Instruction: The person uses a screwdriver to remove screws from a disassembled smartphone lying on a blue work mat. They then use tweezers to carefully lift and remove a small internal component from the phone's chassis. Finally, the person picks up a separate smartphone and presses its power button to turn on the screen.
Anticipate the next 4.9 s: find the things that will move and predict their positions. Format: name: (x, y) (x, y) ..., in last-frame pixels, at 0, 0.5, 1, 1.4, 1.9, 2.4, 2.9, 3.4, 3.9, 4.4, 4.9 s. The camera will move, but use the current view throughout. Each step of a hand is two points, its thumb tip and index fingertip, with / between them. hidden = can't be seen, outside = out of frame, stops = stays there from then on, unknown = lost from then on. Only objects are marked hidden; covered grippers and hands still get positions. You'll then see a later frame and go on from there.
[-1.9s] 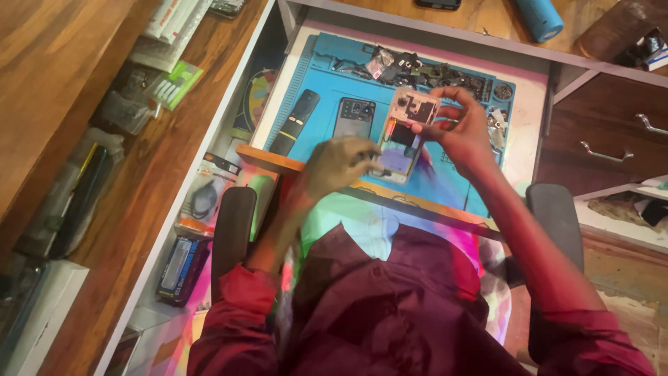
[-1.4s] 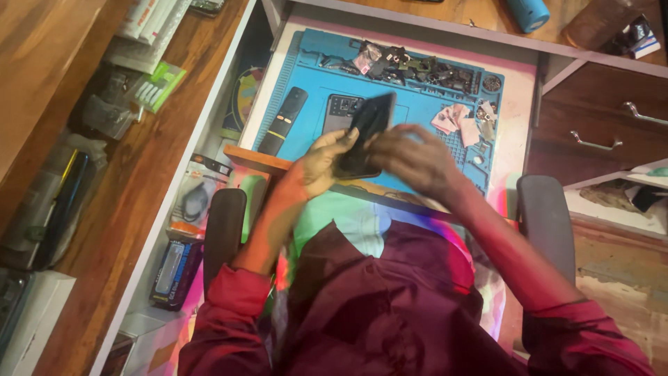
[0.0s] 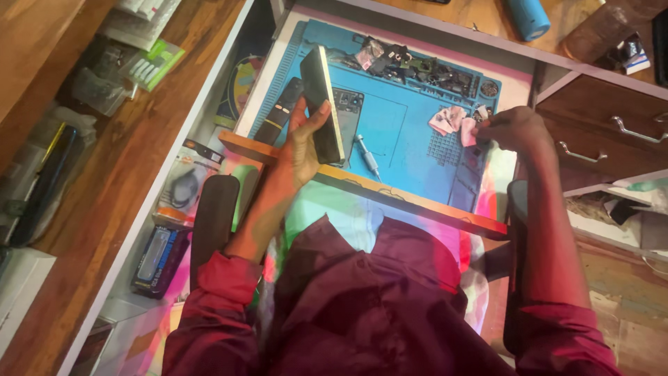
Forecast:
black-screen smartphone with open back: (323, 106) (322, 110) (324, 116) (322, 115) (314, 113) (323, 115) (315, 106) (326, 113) (331, 118) (308, 109) (298, 104)
left hand: (327, 108)/(325, 88) (329, 107)/(326, 88) (335, 110)/(328, 97) (337, 112)/(322, 92) (331, 113)/(311, 89) (334, 115)/(325, 92) (331, 104)/(311, 81) (345, 112)/(322, 86) (352, 117)/(326, 94) (329, 103)/(294, 83) (318, 96)/(289, 83)
right hand: (480, 135)/(489, 131) (458, 89)/(459, 87) (363, 148)/(357, 144) (364, 152)/(361, 150) (359, 157)/(357, 154) (360, 158)/(357, 161) (372, 142)/(365, 134) (361, 155)/(357, 156) (365, 162)/(362, 157) (357, 145)/(349, 142) (349, 136)/(342, 138)

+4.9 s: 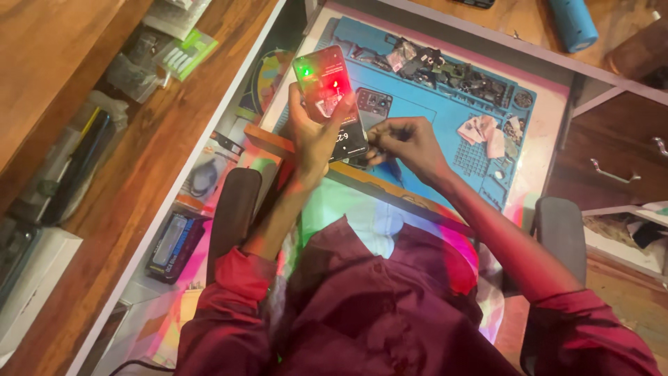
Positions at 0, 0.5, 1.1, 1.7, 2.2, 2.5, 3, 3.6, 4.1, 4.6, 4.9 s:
black-screen smartphone with open back: (330, 103) (336, 105) (335, 109) (338, 110) (334, 108) (335, 107) (337, 108) (336, 108) (340, 111) stops
left hand: (351, 96)/(322, 82) (359, 100)/(326, 80) (358, 101)/(329, 80) (360, 103)/(335, 81) (356, 104)/(327, 81) (357, 102)/(328, 76) (360, 104)/(332, 78) (357, 104)/(328, 79) (359, 107)/(333, 81) (362, 110)/(338, 85) (362, 109)/(338, 84)
right hand: (377, 139)/(370, 140) (372, 144)/(371, 143) (371, 145)/(366, 145) (369, 145)/(364, 151) (376, 139)/(367, 143) (368, 142)/(364, 142) (373, 142)/(367, 147) (372, 145)/(364, 148) (372, 145)/(367, 154) stops

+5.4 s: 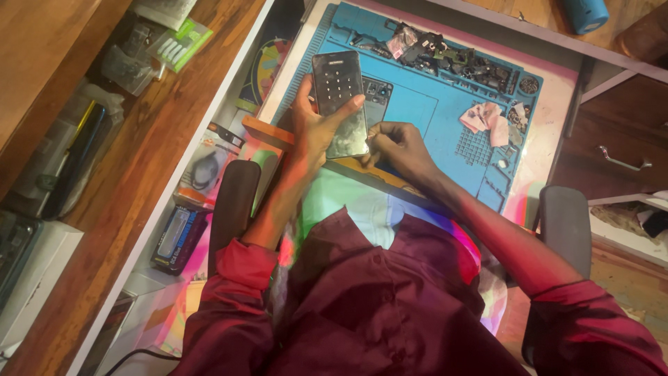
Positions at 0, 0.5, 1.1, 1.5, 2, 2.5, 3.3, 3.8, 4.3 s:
black-screen smartphone with open back: (340, 104) (333, 103) (329, 101) (328, 100) (324, 98) (323, 97) (335, 100) (328, 93) (327, 92)
small SIM card tray: hidden hidden (358, 138) (359, 135) (370, 119) stops
left hand: (360, 102)/(336, 77) (356, 98)/(332, 73) (350, 97)/(326, 73) (350, 95)/(324, 69) (343, 89)/(321, 64) (327, 76)/(320, 61) (345, 91)/(339, 70) (352, 93)/(317, 56) (351, 92)/(315, 55)
right hand: (374, 140)/(366, 145) (366, 142)/(360, 132) (365, 140)/(358, 133) (368, 135)/(358, 130) (381, 119)/(376, 114) (390, 108)/(382, 102) (456, 76)/(448, 55) (380, 125)/(373, 117) (382, 126)/(378, 119)

